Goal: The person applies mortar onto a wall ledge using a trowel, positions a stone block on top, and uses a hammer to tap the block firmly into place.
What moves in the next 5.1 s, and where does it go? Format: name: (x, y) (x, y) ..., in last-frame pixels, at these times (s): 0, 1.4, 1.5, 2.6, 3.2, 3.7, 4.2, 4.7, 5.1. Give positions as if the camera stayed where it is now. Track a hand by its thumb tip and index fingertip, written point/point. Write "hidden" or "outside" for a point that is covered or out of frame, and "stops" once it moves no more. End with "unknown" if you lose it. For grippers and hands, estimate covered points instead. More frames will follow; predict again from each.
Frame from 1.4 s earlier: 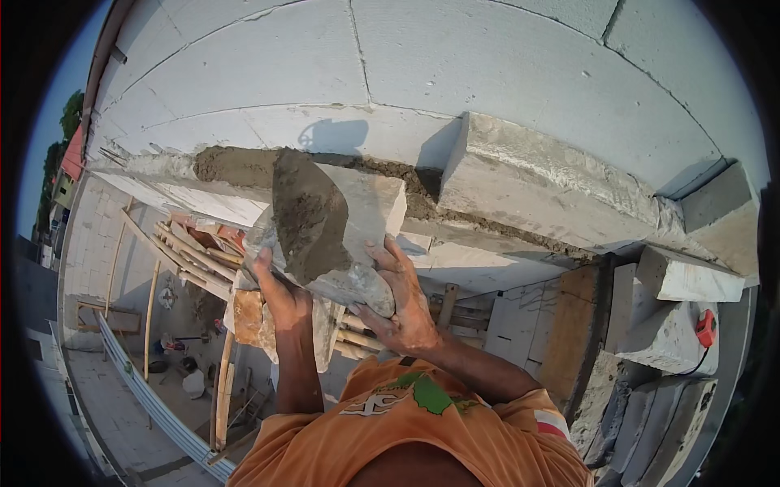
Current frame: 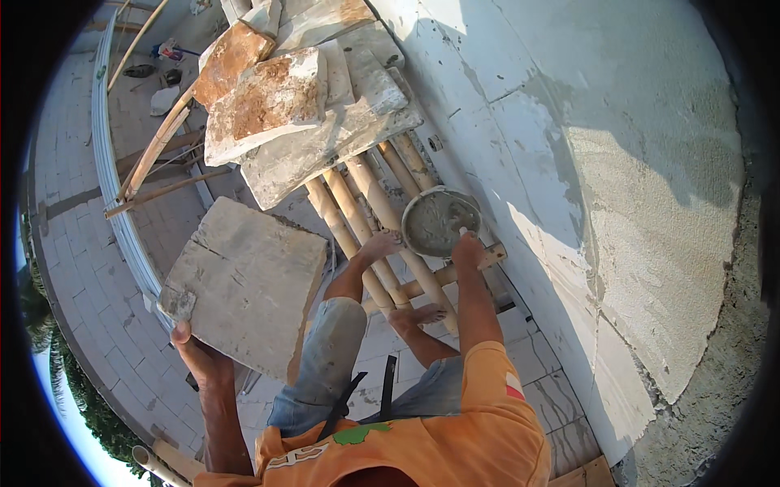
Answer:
pointed masonry trowel: (459, 224) hidden hidden hidden hidden hidden (671, 486) hidden hidden
square grey stone block: (244, 286) (243, 325) (237, 327) (203, 316) (210, 343) (198, 336) (202, 330) (156, 368) hidden
left hand: (178, 323)/(194, 290) (126, 366)/(136, 293) (111, 361)/(124, 278) (78, 340)/(102, 248) (90, 369)/(95, 261) (80, 361)/(91, 256) (69, 361)/(88, 250) unknown

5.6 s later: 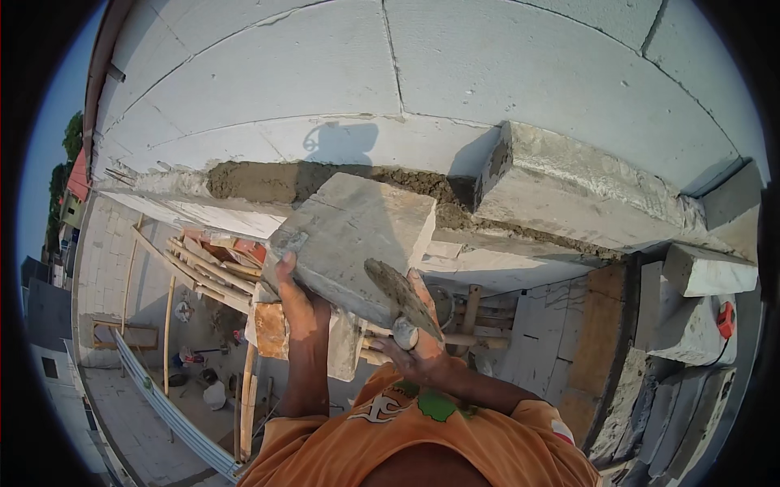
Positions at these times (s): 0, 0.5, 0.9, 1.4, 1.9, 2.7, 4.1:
pointed masonry trowel: (407, 307) (491, 184) (514, 103) (530, 107) (550, 112) (556, 121) (682, 323)
square grey stone block: (353, 241) (365, 214) (385, 170) (399, 160) (410, 159) (417, 153) (408, 156)
left hand: (287, 253)/(298, 231) (313, 210)/(291, 211) (328, 158)/(312, 162) (342, 145)/(333, 150) (367, 144)/(344, 147) (404, 160)/(355, 137) (380, 165)/(343, 143)
right hand: (375, 344)/(388, 299) (424, 252)/(447, 211) (451, 169)/(463, 149) (461, 160)/(480, 141) (474, 159)/(498, 136) (489, 178)/(511, 152) (629, 343)/(637, 339)

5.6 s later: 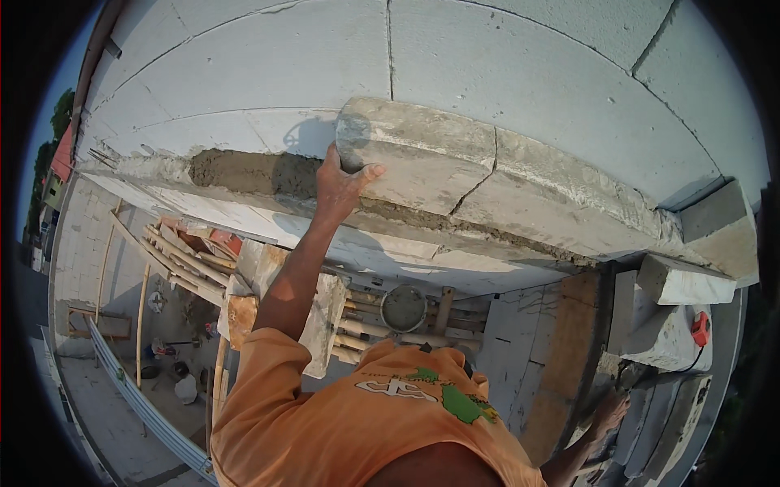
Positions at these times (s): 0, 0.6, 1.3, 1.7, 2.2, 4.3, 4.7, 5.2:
square grey stone block: (414, 156) (377, 160) (407, 157) (417, 151) (423, 147) (419, 155) stops
claw hammer with wooden handle: hidden (584, 468) (586, 484) (716, 372) (442, 31) (441, 79) (446, 102) (481, 93)
left hand: (385, 166)/(355, 140) (355, 158)/(328, 141) (375, 168)/(350, 146) (385, 165)/(349, 140) (397, 170)/(358, 145) (388, 169)/(359, 142) (389, 170)/(355, 141) (394, 177)/(353, 139)
right hand: (612, 390)/(622, 395) (612, 455)/(615, 467) (593, 469)/(590, 479) (692, 371)/(709, 384) (510, 108)/(526, 48) (515, 148)/(496, 88) (516, 160)/(497, 101) (527, 156)/(522, 94)

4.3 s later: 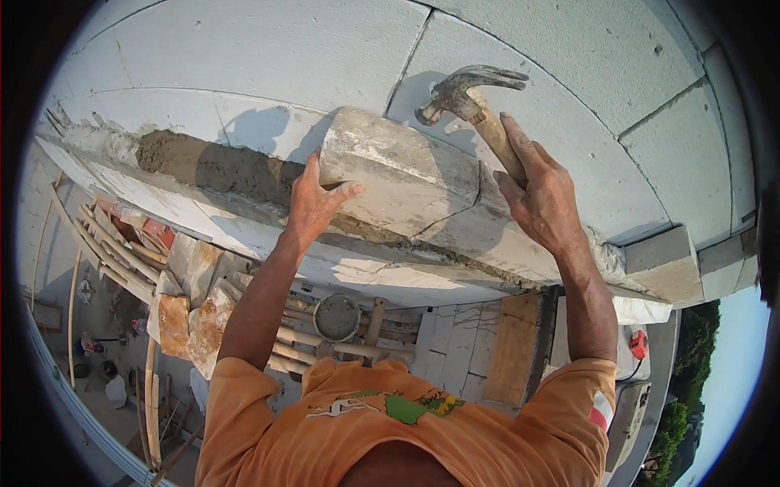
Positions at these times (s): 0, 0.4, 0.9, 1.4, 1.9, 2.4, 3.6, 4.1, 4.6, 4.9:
claw hammer with wooden handle: (485, 122) (475, 140) (506, 136) (448, 273) (420, 273) (452, 265) (285, 150) (278, 150) (270, 125) (471, 75)
left hand: (366, 184)/(335, 149) (366, 185)/(330, 147) (370, 193)/(328, 145) (363, 191)/(315, 149) (362, 191)/(314, 146) (366, 190)/(316, 147) (442, 201)/(380, 170) (411, 213)/(379, 177) (398, 214)/(371, 182) (392, 214)/(357, 178)
right hand: (499, 183)/(495, 126) (497, 194)/(493, 137) (511, 193)/(520, 138) (462, 294)/(475, 268) (434, 283)/(434, 271) (458, 284)/(464, 262) (298, 148)/(289, 138) (295, 146)/(287, 147) (310, 129)/(283, 120) (477, 147)/(473, 72)

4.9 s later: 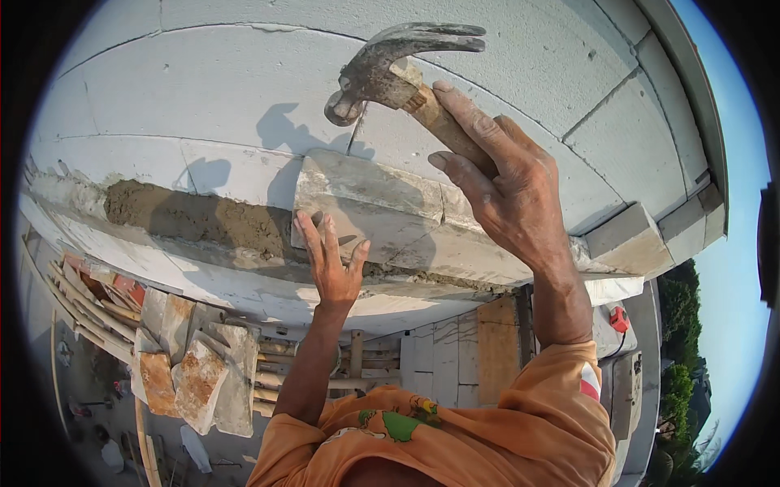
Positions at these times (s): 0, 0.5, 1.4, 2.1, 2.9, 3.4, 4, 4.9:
claw hammer with wooden handle: (429, 110) (524, 300) (483, 346) (505, 325) (492, 302) (491, 312) (512, 316) (516, 375)
left hand: (363, 245)/(327, 214) (372, 249)/(340, 212) (419, 227)/(435, 208) (493, 252)/(519, 231) unknown
right hand: (440, 172)/(431, 107) (508, 315)/(532, 293) (467, 360)/(481, 348) (489, 321)/(493, 328) (480, 296)/(486, 299) (472, 304)/(480, 305) (502, 310)/(510, 314) (494, 379)/(512, 377)

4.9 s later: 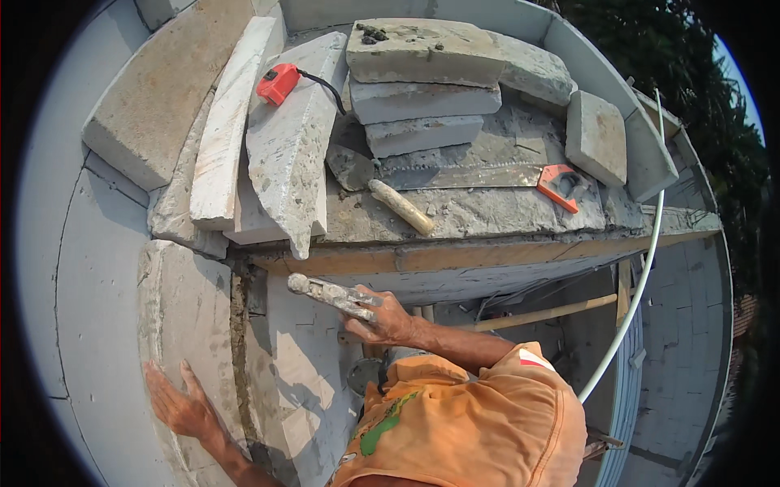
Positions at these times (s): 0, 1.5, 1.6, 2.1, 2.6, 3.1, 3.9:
pointed masonry trowel: (375, 186) (375, 186) (375, 186) (375, 186) (375, 186) (375, 186) (416, 183)
claw hammer with wooden handle: (341, 300) (506, 205) (506, 205) (506, 205) (506, 205) (506, 205) hidden
small metal nail: hidden hidden hidden hidden hidden (197, 382) (170, 390)
left hand: (178, 365)/(150, 360) (169, 369)/(155, 360) (170, 374)/(156, 367) (163, 379)/(153, 372) (181, 378)/(165, 369) (205, 381)/(191, 373) (173, 390)/(169, 378)
right hand: (349, 322)/(344, 302) (543, 151)/(542, 149) (543, 152)/(545, 152) (536, 145)/(537, 146) (529, 119)/(526, 113) (207, 386)/(204, 383) (413, 195)/(426, 174)

